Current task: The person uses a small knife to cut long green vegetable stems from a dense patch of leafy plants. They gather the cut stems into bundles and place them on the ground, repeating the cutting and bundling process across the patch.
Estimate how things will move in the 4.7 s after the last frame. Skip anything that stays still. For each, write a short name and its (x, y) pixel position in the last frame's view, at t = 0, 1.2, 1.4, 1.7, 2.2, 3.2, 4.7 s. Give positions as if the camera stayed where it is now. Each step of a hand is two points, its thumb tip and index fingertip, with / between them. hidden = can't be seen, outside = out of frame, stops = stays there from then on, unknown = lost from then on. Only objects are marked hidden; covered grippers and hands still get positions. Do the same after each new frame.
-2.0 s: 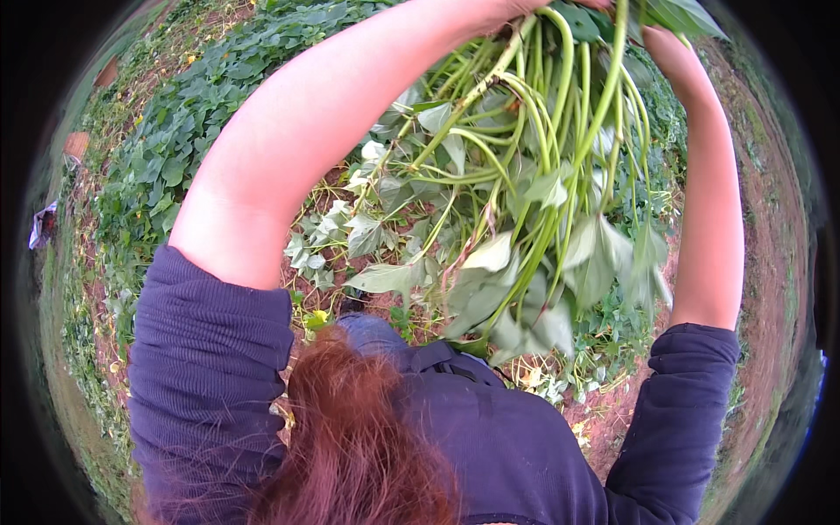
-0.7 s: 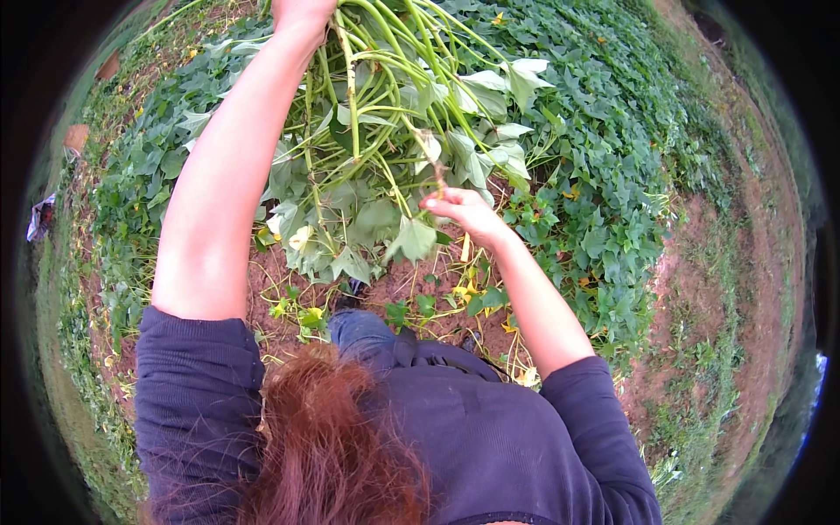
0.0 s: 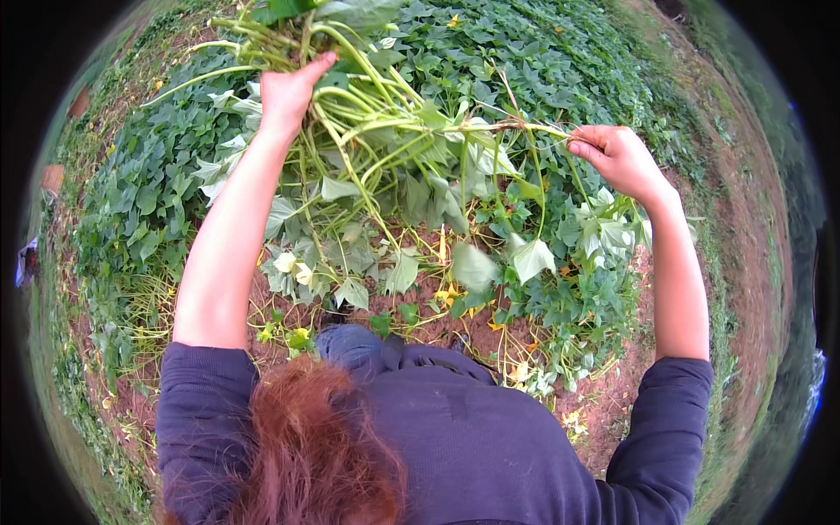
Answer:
large bundle of leafy vine stems: (361, 138) (431, 194) (402, 179) (403, 170) (397, 189) (440, 198) (398, 210)
left hand: (331, 57)/(318, 55) (450, 195)/(457, 166) (433, 137)/(410, 118) (409, 110)/(389, 106) (399, 165)/(392, 143) (416, 227)/(454, 225) (399, 222)/(380, 211)
right hand: (571, 147)/(574, 142) (545, 49)/(532, 36) (446, 179)/(440, 182) (350, 240)/(351, 223) (466, 215)/(482, 206) (462, 162)/(460, 154) (437, 212)/(428, 209)

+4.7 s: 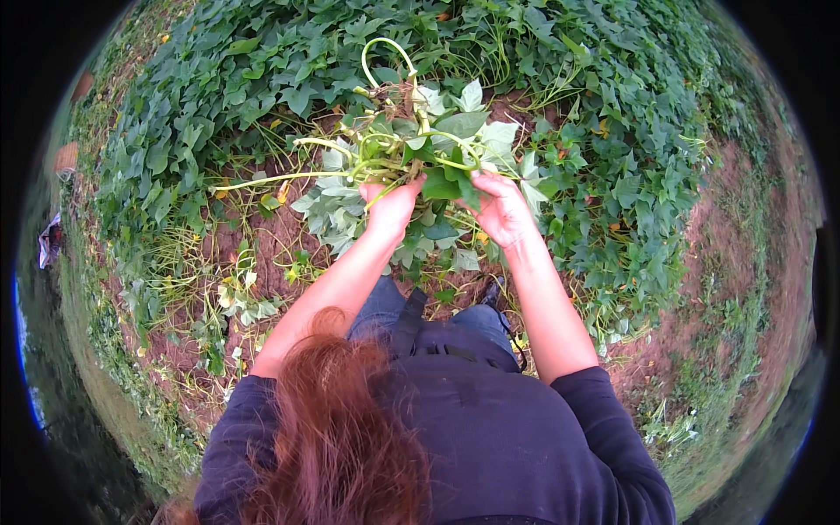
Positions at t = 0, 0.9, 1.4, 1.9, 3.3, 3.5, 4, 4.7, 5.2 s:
large bundle of leafy vine stems: (423, 164) (417, 191) (397, 198) (395, 209) outside hidden hidden hidden hidden
small sickle with orange handle: (484, 178) (484, 178) (484, 178) (484, 178) (484, 178) (484, 178) (484, 178) (483, 165) (519, 174)
left hand: (424, 177)/(403, 161) (454, 218)/(435, 202) (456, 219)/(416, 195) (446, 220)/(414, 212) outside (245, 325)/(252, 327) (389, 186)/(386, 180) (403, 167)/(405, 162) (375, 176)/(369, 172)
right hand: (472, 172)/(461, 166) (456, 203)/(477, 200) (472, 194)/(469, 195) (469, 199)/(470, 198) (437, 174)/(434, 170) (561, 218)/(565, 233) (526, 272)/(526, 278) (482, 203)/(494, 201) (504, 214)/(508, 218)

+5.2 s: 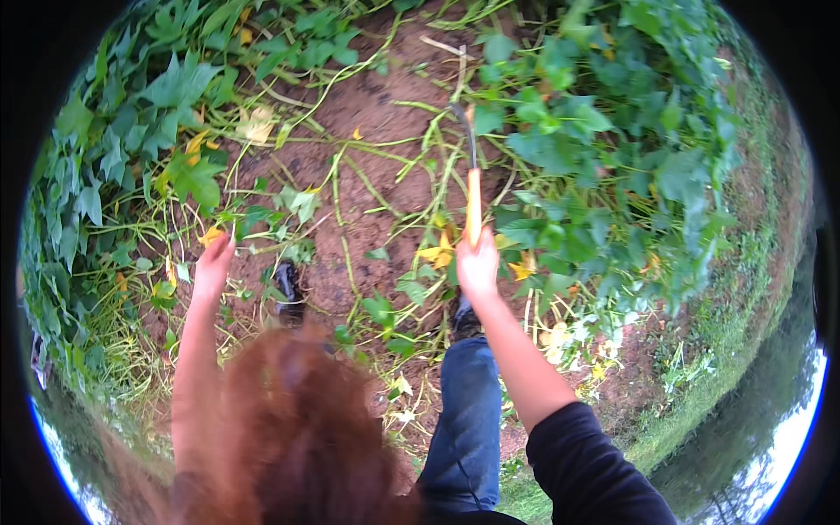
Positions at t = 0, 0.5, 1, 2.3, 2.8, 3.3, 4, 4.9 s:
small sickle with orange handle: (474, 173) (304, 249) (230, 254) (159, 191) (164, 261) (168, 230) (98, 327) (150, 285)
small bunch of green vine stems: hidden (274, 228) (265, 258) (168, 286) (171, 273) (182, 257) (175, 350) (206, 362)
left hand: (232, 244)/(228, 233) (239, 287)/(244, 288) (240, 252)/(246, 256) (182, 281)/(181, 277) (174, 265)/(173, 254) (181, 247)/(178, 240) (179, 356)/(180, 353) (215, 380)/(204, 365)
right hand: (460, 235)/(469, 236) (364, 298)/(368, 271) (282, 281)/(290, 268) (199, 212)/(203, 194) (216, 275)/(214, 252) (210, 252)/(209, 228) (128, 314)/(125, 302) (184, 285)/(182, 263)

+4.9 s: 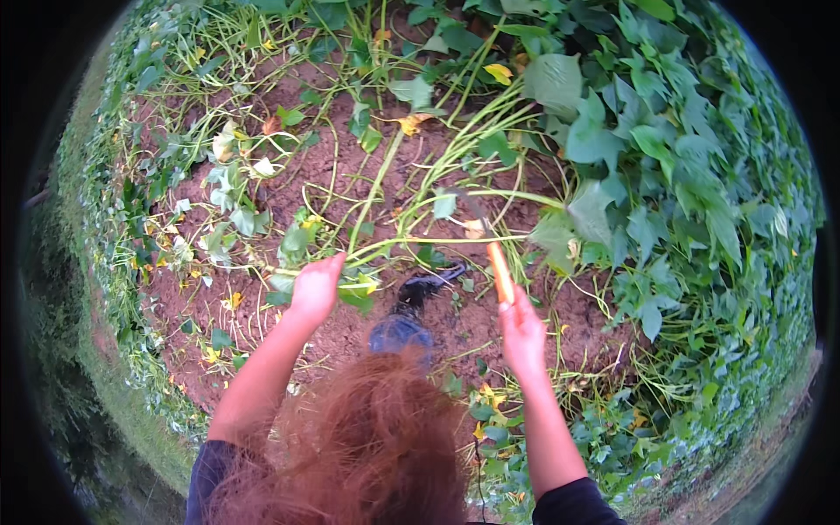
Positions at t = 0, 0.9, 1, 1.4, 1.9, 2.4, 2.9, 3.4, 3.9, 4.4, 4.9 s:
small sickle with orange handle: (493, 244) (550, 254) (553, 238) (551, 190) (542, 251) (545, 234) (515, 211) (489, 143) (490, 204) (509, 263) (492, 308)
small bunch of green vine stems: (344, 262) (326, 265) (350, 251) (353, 220) (371, 205) (420, 181) (384, 191) (350, 201) (406, 170) (428, 233) (419, 260)
left hand: (326, 280)/(335, 257) (298, 254)/(305, 237) (348, 235)/(350, 215) (350, 193)/(328, 156) (366, 184)/(390, 155) (431, 178)/(423, 168) (397, 179)/(385, 175) (357, 186)/(356, 180) (406, 160)/(418, 145) (447, 230)/(461, 217) (441, 267)/(446, 266)
right hand: (504, 305)/(514, 283) (539, 300)/(543, 288) (546, 283)/(550, 273) (548, 203)/(540, 208) (546, 288)/(534, 282) (537, 272)/(530, 271) (499, 259)/(509, 248) (485, 169)/(495, 167) (500, 255)/(505, 242) (508, 324)/(519, 305) (483, 363)/(500, 343)

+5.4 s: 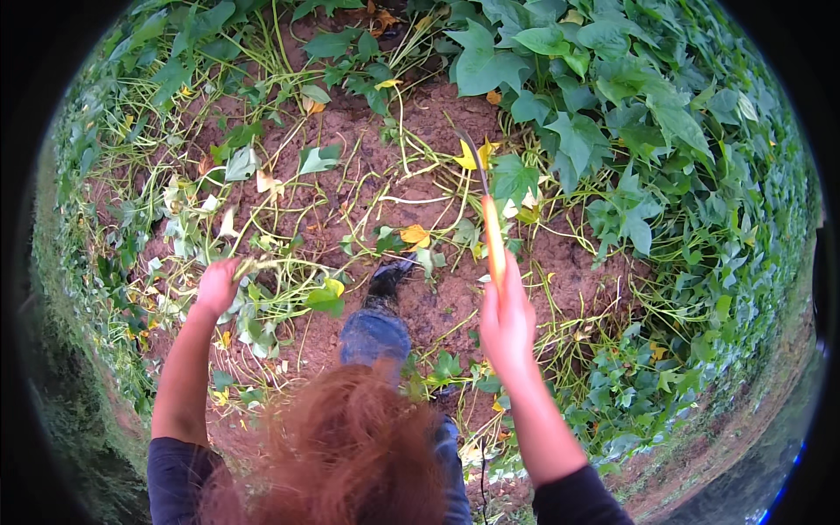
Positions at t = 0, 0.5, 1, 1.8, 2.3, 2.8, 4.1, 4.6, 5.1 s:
small sickle with orange handle: (487, 198) (450, 174) (492, 261) (483, 265) (448, 276) (454, 275) (440, 254) (448, 252) (440, 256)
small bunch of green vine stems: (249, 269) (283, 213) (363, 236) (364, 239) (357, 219) (318, 233) (301, 218) (336, 202) (275, 230)
left hand: (238, 278)/(241, 262) (317, 213)/(335, 202) (386, 264)/(393, 253) (377, 264)/(380, 243) (371, 227)/(363, 229) (325, 236)/(315, 234) (310, 222)/(302, 205) (357, 195)/(341, 190) (290, 233)/(275, 238)
right hand: (487, 284)/(505, 253) (467, 220)/(462, 219) (506, 323)/(508, 303) (469, 305)/(466, 296) (441, 309)/(436, 310) (444, 305)/(439, 307) (452, 307)/(436, 297) (457, 310)/(440, 295) (450, 313)/(434, 301)

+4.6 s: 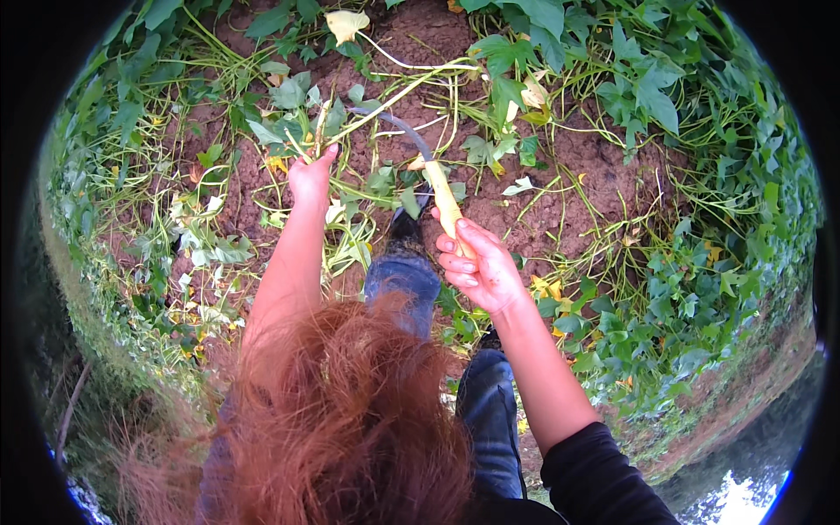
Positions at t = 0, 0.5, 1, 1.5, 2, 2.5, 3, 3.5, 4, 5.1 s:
small sickle with orange handle: (430, 163) (426, 171) (457, 194) (528, 304) (593, 358) (641, 259) (653, 277) (679, 245) (691, 248) (661, 324)
small bunch of green vine stems: (315, 157) (264, 206) (364, 162) (309, 169) (496, 134) (587, 195) (609, 213) (623, 223) (621, 221) (566, 280)
left hand: (332, 144)/(317, 145) (278, 203)/(268, 214) (374, 163)/(363, 139) (309, 177)/(309, 175) (517, 140)/(501, 121) (607, 199)/(597, 194) (627, 221)/(617, 214) (638, 233)/(626, 234) (634, 233)/(622, 233) (572, 305)/(559, 297)
right hand: (460, 224)/(438, 213) (455, 230)/(435, 222) (471, 239)/(448, 233) (521, 350)/(510, 346) (573, 378)/(567, 377) (621, 276)/(620, 276) (639, 302)/(634, 298) (669, 271)/(670, 266) (678, 273)/(679, 269) (641, 359)/(636, 349)

